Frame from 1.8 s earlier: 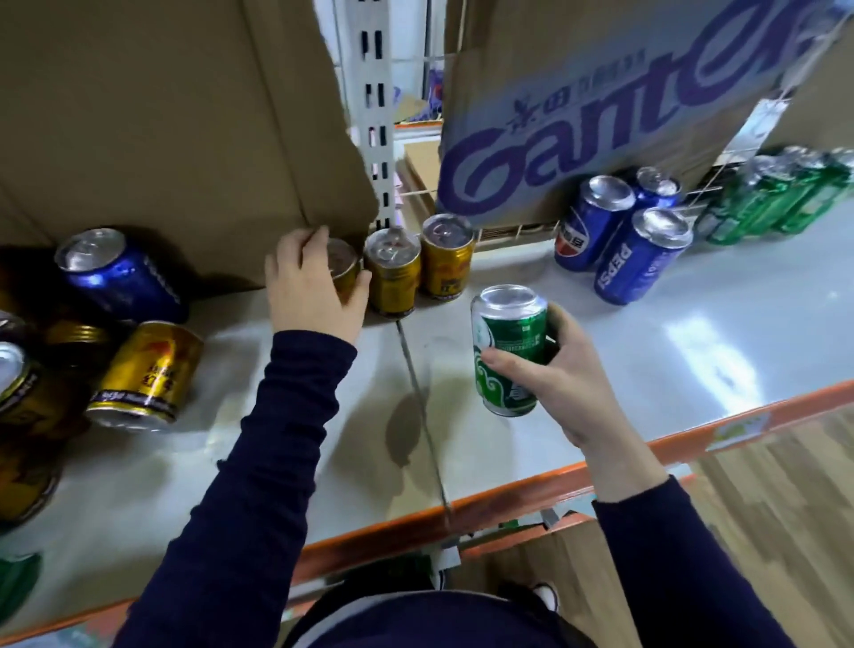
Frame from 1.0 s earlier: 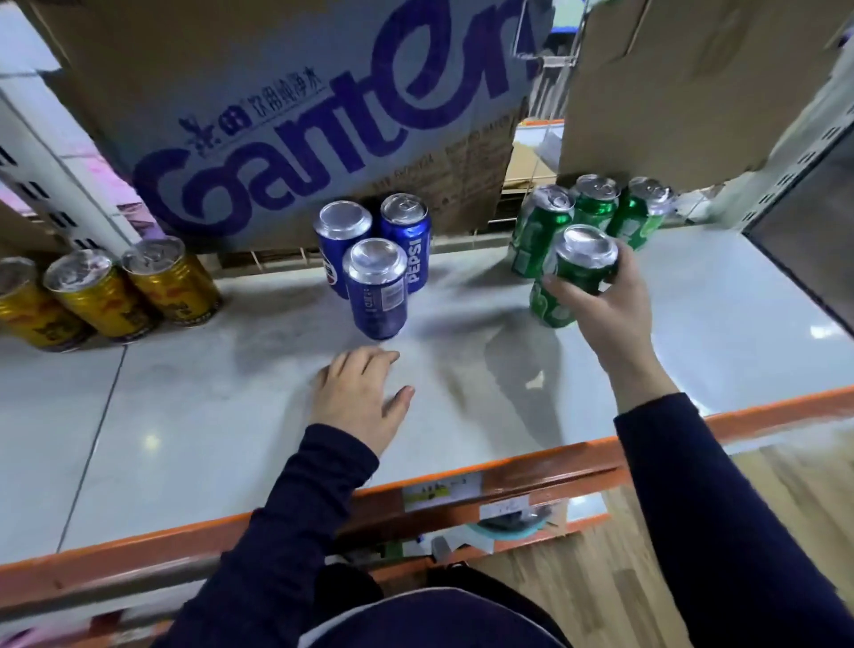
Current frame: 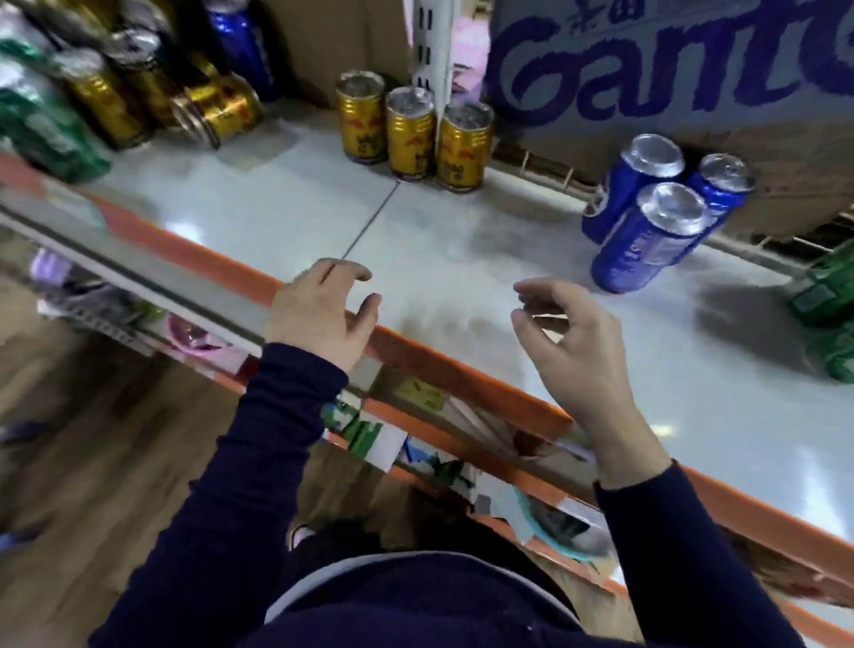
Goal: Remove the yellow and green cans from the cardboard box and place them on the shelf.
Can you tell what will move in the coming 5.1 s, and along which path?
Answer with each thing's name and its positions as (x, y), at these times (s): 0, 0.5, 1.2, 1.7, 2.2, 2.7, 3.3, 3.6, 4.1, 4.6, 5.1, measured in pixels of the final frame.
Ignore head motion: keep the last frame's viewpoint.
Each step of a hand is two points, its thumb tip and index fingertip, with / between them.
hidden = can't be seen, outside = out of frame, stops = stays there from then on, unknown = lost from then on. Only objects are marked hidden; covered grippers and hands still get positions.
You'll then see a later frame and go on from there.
yellow Red Bull can: hidden outside outside outside outside outside outside outside outside (158, 295) (350, 148)
green Sprite can: hidden hidden outside outside outside outside outside outside outside (42, 178) (190, 139)
left hand: (370, 294)/(363, 279) outside outside outside outside outside outside outside outside outside/(94, 130) (185, 85)/(228, 92)
right hand: (517, 313)/(514, 288) (88, 314)/(66, 291) outside outside outside outside outside outside outside (93, 244)/(197, 256) (311, 145)/(361, 112)

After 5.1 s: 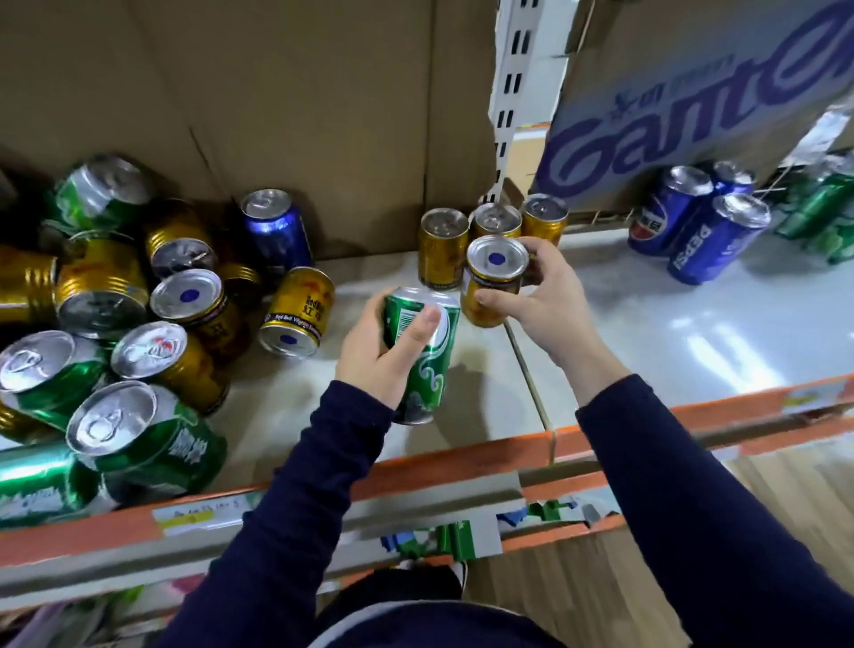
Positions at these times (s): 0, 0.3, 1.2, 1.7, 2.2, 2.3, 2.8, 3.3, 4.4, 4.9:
green Sprite can: (419, 354) (480, 309) outside (816, 211) stops
left hand: (436, 306)/(422, 291) (499, 263)/(483, 247) outside/(851, 197) outside/(806, 180) (797, 295)/(758, 289) (765, 324)/(723, 320) (590, 616)/(549, 604) outside outside outside
right hand: (473, 296)/(503, 247) (509, 292)/(522, 251) outside outside (847, 312)/(836, 298) (813, 320)/(803, 306) (665, 467)/(641, 454) outside outside outside

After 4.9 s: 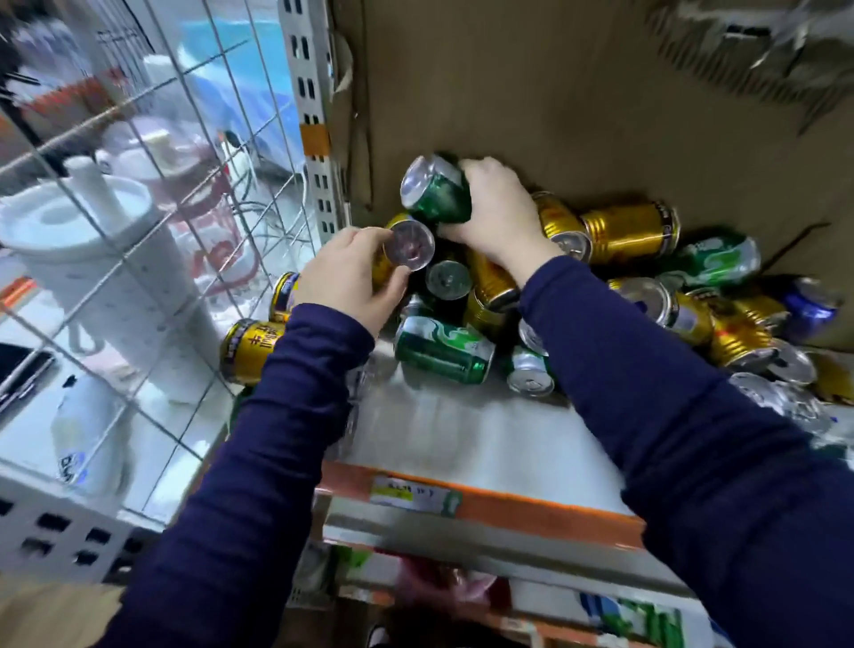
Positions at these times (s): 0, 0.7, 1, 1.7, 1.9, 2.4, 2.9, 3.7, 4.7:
green Sprite can: (440, 191) (543, 192) (540, 273) outside outside outside outside outside outside
yellow Red Bull can: (404, 246) (419, 233) (433, 213) (831, 408) outside outside outside stops
left hand: (403, 266)/(387, 234) (436, 210)/(398, 234) (422, 188)/(425, 224) outside outside outside outside outside outside
right hand: (437, 230)/(457, 185) (516, 211)/(543, 191) (522, 279)/(545, 257) outside outside outside outside outside outside

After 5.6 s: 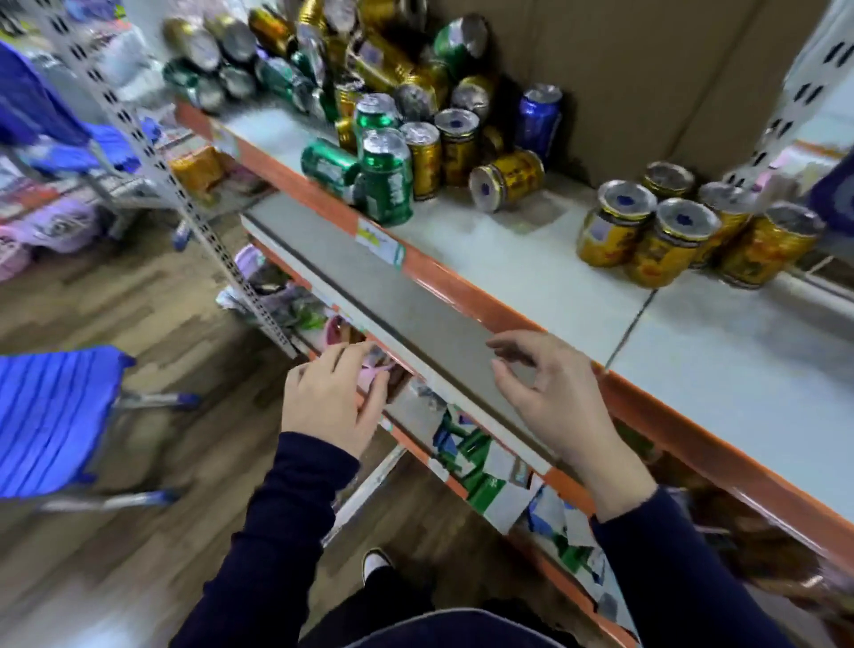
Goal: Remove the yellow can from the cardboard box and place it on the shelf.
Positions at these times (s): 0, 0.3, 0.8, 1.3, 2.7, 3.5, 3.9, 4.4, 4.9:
yellow Red Bull can: (312, 18) (312, 18) (312, 18) (312, 18) outside (254, 11) (300, 78) (462, 277) (631, 271)
yellow Red Bull can: (348, 4) (348, 4) (348, 4) (348, 4) (328, 19) (302, 39) (343, 185) (471, 417) (747, 367)
left hand: (378, 373)/(368, 351) (258, 325)/(254, 307) (219, 145)/(222, 140) (277, 34)/(279, 26) outside/(275, 0) outside (298, 71)/(348, 61) (468, 294)/(513, 254) (651, 288)/(654, 247)
right hand: (492, 361)/(486, 339) (348, 308)/(343, 290) (271, 104)/(269, 88) (307, 26)/(310, 12) (299, 5)/outside (270, 18)/outside (303, 149)/(380, 141) (458, 370)/(548, 401) (726, 327)/(812, 326)

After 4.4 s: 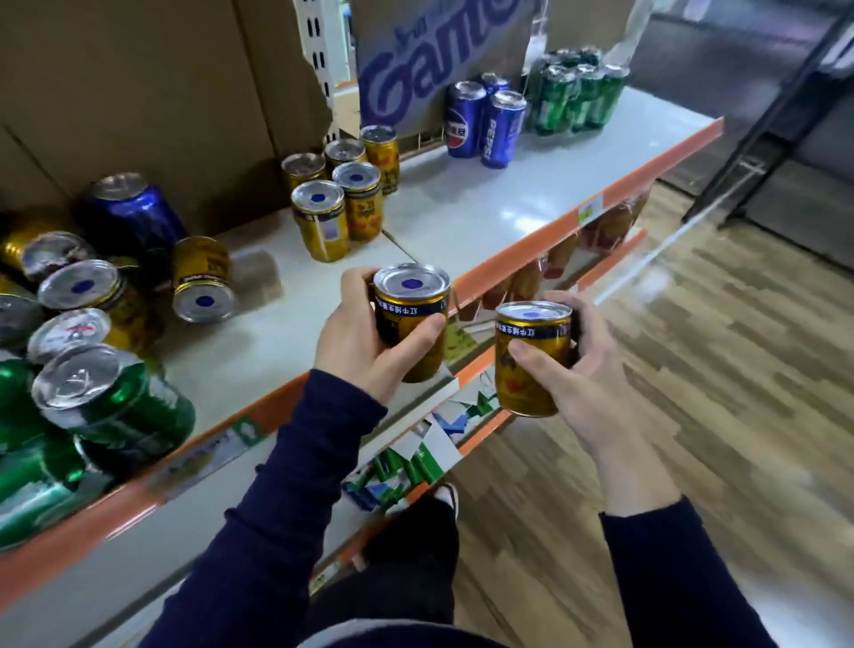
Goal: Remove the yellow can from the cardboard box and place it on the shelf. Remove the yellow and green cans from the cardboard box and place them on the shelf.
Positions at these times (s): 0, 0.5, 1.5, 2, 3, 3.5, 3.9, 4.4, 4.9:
yellow Red Bull can: (410, 321) (418, 223) (403, 199) stops
yellow Red Bull can: (532, 358) (497, 200) (389, 161) stops
left hand: (442, 316)/(390, 275) (442, 211)/(396, 196) (427, 205)/(373, 195) (372, 274)/(359, 286) outside outside outside outside outside
right hand: (511, 346)/(539, 295) (477, 193)/(486, 161) (468, 231)/(457, 219) (435, 250)/(423, 244) outside outside outside outside outside

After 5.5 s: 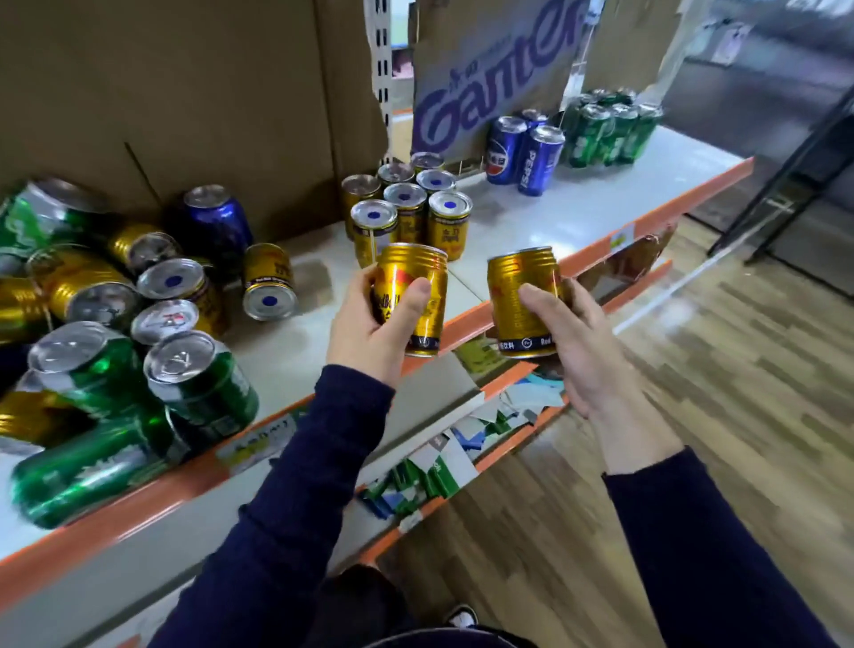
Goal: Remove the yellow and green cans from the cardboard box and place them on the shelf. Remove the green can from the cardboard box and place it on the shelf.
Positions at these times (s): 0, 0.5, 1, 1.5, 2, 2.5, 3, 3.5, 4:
yellow Red Bull can: (524, 302) (519, 264) (501, 232) (502, 225) (456, 254) stops
yellow Red Bull can: (408, 299) (424, 269) (423, 240) (416, 245) stops
green Sprite can: (201, 385) (201, 385) (201, 385) (201, 385) (201, 385) (201, 385) (201, 385) (208, 378) (274, 370)
green Sprite can: (93, 468) (93, 468) (93, 468) (93, 468) (93, 468) (93, 468) (93, 468) (93, 468) (143, 441)
left hand: (433, 284)/(408, 269) (444, 251)/(407, 237) (445, 249)/(402, 225) (434, 285)/(407, 277) (452, 326)/(424, 334) (447, 392)/(419, 394) (292, 582)/(257, 583) (141, 606)/(111, 592) (178, 470)/(91, 418)
right hand: (523, 287)/(521, 277) (515, 245)/(514, 241) (495, 223)/(498, 212) (501, 229)/(507, 195) (468, 269)/(464, 229) (491, 309)/(481, 299) (363, 432)/(345, 422) (190, 426)/(214, 339) (248, 403)/(265, 332)

